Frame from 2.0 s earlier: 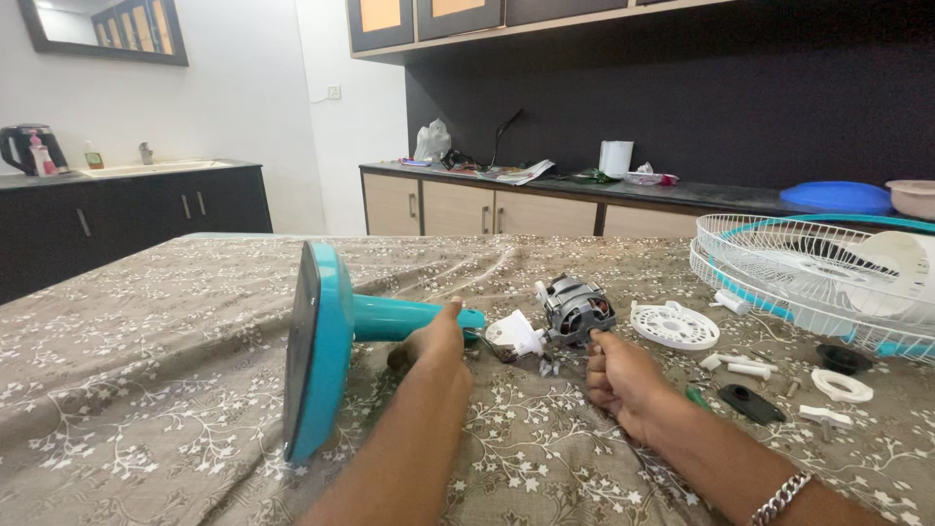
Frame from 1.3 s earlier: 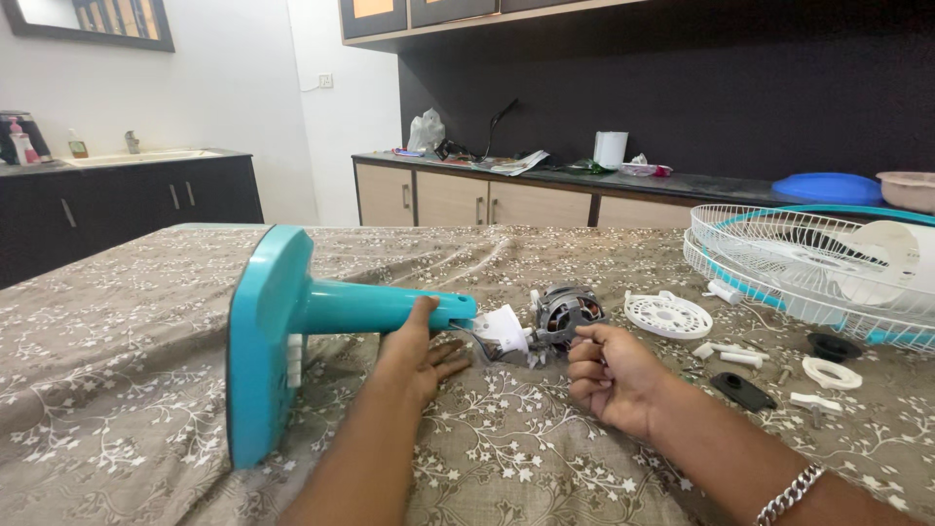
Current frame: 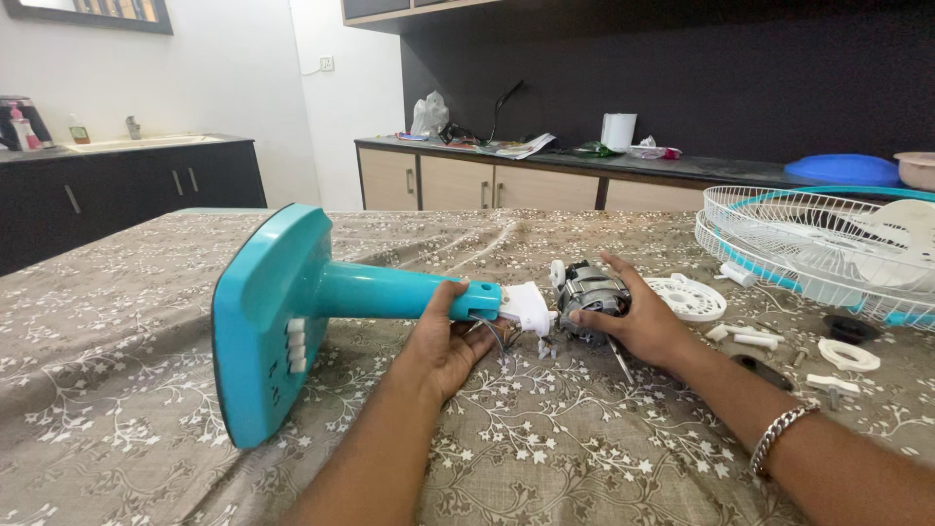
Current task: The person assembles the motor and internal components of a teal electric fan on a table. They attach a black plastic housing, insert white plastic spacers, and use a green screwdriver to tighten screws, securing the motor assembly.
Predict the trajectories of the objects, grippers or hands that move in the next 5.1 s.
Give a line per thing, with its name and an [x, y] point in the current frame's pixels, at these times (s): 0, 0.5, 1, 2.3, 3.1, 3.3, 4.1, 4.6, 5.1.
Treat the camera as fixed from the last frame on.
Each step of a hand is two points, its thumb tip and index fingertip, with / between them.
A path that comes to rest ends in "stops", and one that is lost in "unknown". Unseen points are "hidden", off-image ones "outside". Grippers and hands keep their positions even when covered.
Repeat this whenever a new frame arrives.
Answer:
grey metal fan motor: [592, 297] [602, 279] [589, 290] [579, 311] [568, 317] [570, 320] stops
left hand: [460, 283]/[475, 300] [470, 277]/[478, 281] [464, 276]/[481, 288] [448, 283]/[451, 295] [490, 302]/[473, 310] [571, 344]/[540, 296] [523, 373]/[513, 347] [541, 352]/[543, 350] [459, 299]/[444, 280]
right hand: [573, 319]/[605, 259] [576, 313]/[614, 246] [569, 318]/[597, 255] [553, 328]/[589, 281] [591, 352]/[593, 288] [584, 353]/[593, 299] [568, 364]/[613, 315] [602, 347]/[615, 306] [603, 352]/[613, 299]

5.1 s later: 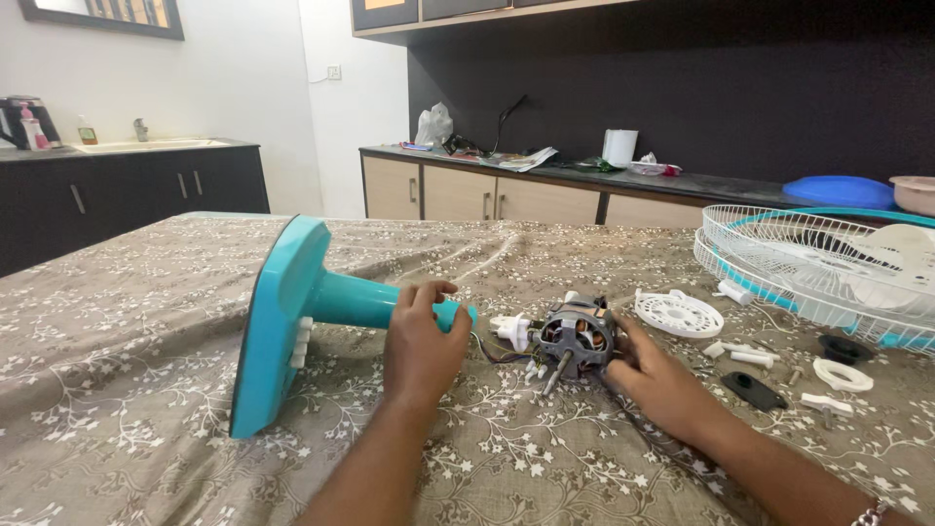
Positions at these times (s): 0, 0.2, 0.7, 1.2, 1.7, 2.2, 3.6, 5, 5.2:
grey metal fan motor: [577, 335] [576, 334] [582, 336] [571, 337] [555, 330] [546, 330] [563, 334] [527, 325] [538, 324]
black plastic gearbox cover plate: [752, 390] [752, 390] [752, 390] [752, 390] [752, 390] [752, 390] [756, 391] [575, 324] [577, 326]
left hand: [464, 308]/[449, 290] [459, 310]/[428, 303] [573, 398]/[545, 344] [513, 338]/[517, 325] [507, 300]/[516, 296] [526, 308]/[545, 282] [563, 374]/[554, 298] [536, 369]/[508, 297] [544, 364]/[539, 285]
right hand: [603, 364]/[613, 312] [602, 334]/[632, 311] [615, 304]/[606, 309] [622, 345]/[622, 335] [592, 357]/[605, 349] [561, 362]/[579, 357] [744, 381]/[765, 368] [579, 320]/[574, 317] [581, 329]/[583, 326]

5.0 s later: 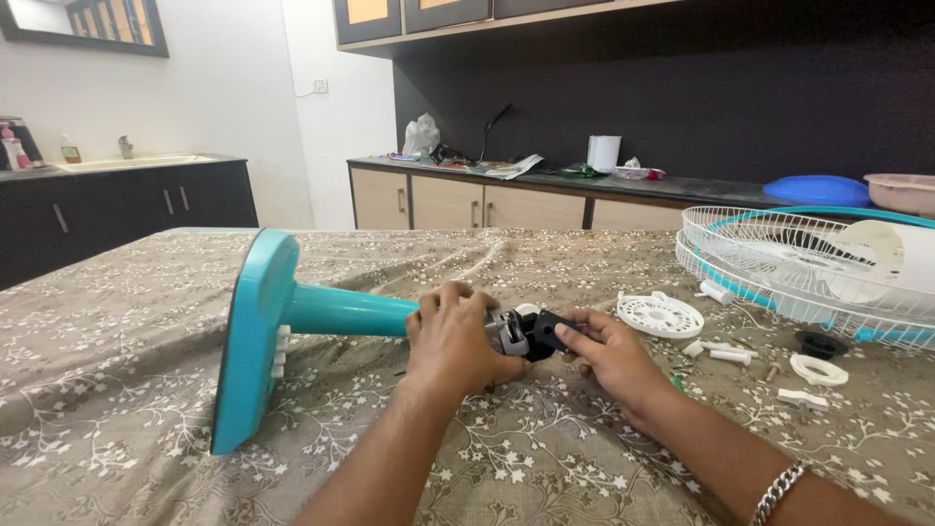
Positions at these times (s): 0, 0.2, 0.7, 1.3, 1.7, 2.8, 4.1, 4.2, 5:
grey metal fan motor: [505, 333] [516, 332] [525, 342] [525, 340] [533, 344] [480, 332] stops
black plastic gearbox cover plate: [552, 330] [554, 333] [547, 346] [587, 368] [594, 384] stops
small white plastic gear: [692, 349] [692, 349] [692, 349] [692, 349] [692, 349] hidden [547, 320] [551, 327] [556, 337]
white plastic gear shaft: [717, 346] [717, 346] [717, 346] [717, 346] [717, 346] hidden [580, 329] [578, 326] [574, 338]
left hand: [517, 376]/[488, 306] [525, 371]/[519, 293] [541, 384]/[526, 322] [530, 368]/[532, 310] [547, 380]/[529, 309] [603, 345]/[585, 345] [537, 323]/[542, 305] [540, 330]/[548, 312] [548, 337]/[555, 321]
right hand: [559, 326]/[554, 324] [562, 335]/[563, 332] [557, 359]/[560, 349] [597, 359]/[593, 353] [694, 338]/[704, 318] [677, 328]/[707, 329] [591, 350]/[582, 313] [591, 342]/[584, 330] [598, 341]/[583, 338]

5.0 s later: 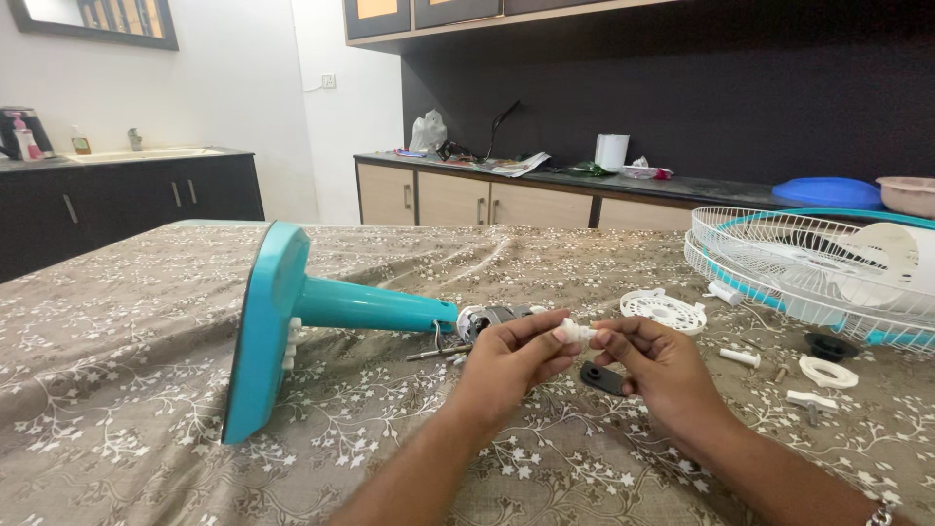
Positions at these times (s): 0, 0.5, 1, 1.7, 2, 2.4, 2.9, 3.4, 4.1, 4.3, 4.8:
grey metal fan motor: [492, 323] [492, 323] [492, 323] [492, 323] [492, 323] [492, 323] [492, 323] [492, 323] [523, 331] stops
small white plastic gear: [565, 333] [574, 346] [565, 330] [563, 337] [578, 351] [576, 348] [585, 335] [628, 306] [582, 347] [576, 354] [562, 353]
white plastic gear shaft: [584, 335] [609, 338] [627, 320] [585, 342] [572, 353] [561, 349] [572, 333] [632, 302] [578, 337] [572, 347] [556, 347]
left hand: [558, 332]/[565, 317] [578, 365]/[577, 334] [568, 348]/[563, 322] [567, 356]/[562, 327] [575, 367]/[573, 333] [569, 365]/[568, 337] [585, 350]/[570, 316] [524, 302]/[524, 281] [536, 368]/[529, 310] stops
right hand: [608, 338]/[593, 334] [603, 342]/[586, 341] [642, 318]/[606, 320] [612, 344]/[590, 326] [607, 349]/[594, 343] [602, 357]/[586, 350] [613, 344]/[607, 346] [636, 322]/[618, 322] [594, 350]/[587, 341] [592, 357]/[583, 356] [578, 353]/[562, 359]

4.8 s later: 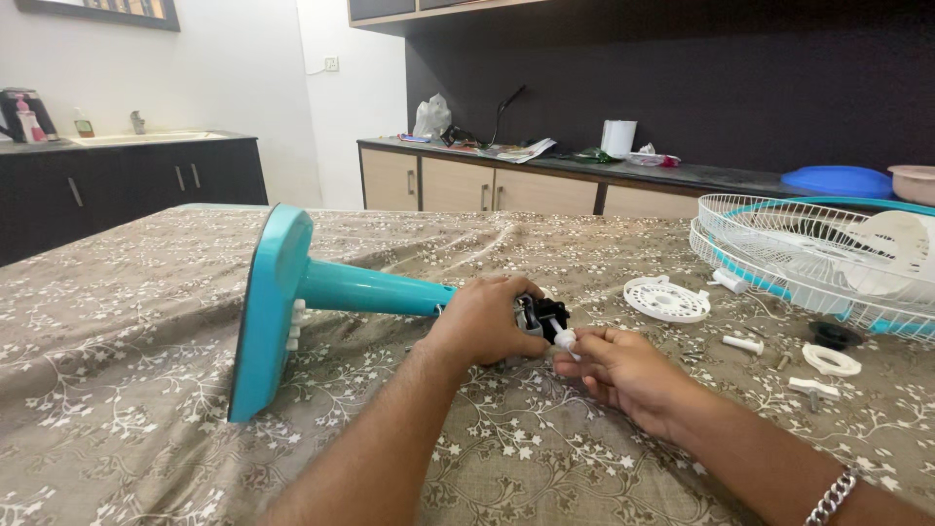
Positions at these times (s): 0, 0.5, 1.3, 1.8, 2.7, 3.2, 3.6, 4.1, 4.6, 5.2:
grey metal fan motor: [527, 317] [528, 316] [506, 333] [504, 340] [507, 337] [507, 338] [507, 338] [507, 339] [507, 337] [511, 344]
white plastic gear shaft: [560, 332] [556, 335] [569, 331] [564, 333] hidden hidden hidden hidden hidden [563, 353]
left hand: [541, 350]/[532, 296] [542, 351]/[532, 296] [533, 351]/[511, 336] [539, 347]/[521, 306] [537, 345]/[539, 294] [538, 350]/[536, 284] [540, 352]/[535, 286] [540, 350]/[546, 286] [541, 351]/[547, 283] [544, 367]/[555, 293]
right hand: [582, 338]/[565, 344] [577, 342]/[567, 346] [562, 340]/[563, 330] [561, 335]/[566, 334] [558, 334]/[575, 349] [560, 336]/[577, 350] [560, 337]/[574, 349] [561, 336]/[579, 351] [561, 330]/[575, 350] [605, 367]/[606, 347]

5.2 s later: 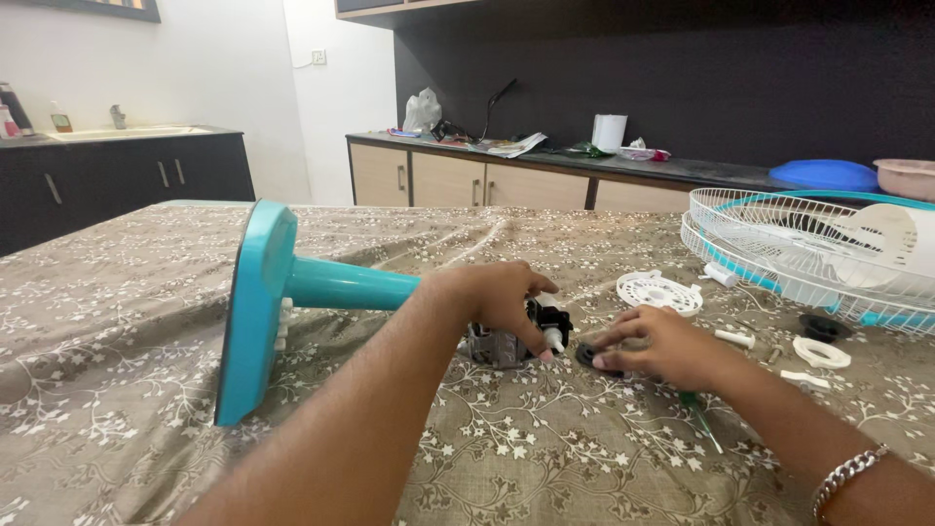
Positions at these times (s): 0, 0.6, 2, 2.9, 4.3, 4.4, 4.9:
grey metal fan motor: [505, 338] [532, 324] [527, 327] [533, 322] [538, 325] stops
black plastic gearbox cover plate: [598, 358] [596, 301] [563, 335] [556, 325] stops
left hand: [538, 361]/[549, 286] [550, 304]/[541, 292] [550, 348]/[546, 312] [551, 350]/[552, 300] [546, 358]/[547, 307] stops
right hand: [600, 359]/[601, 340] [609, 313]/[603, 304] [580, 331]/[572, 318] [566, 332]/[575, 304] [568, 326]/[563, 313] [568, 324]/[560, 318] [572, 327]/[570, 327]

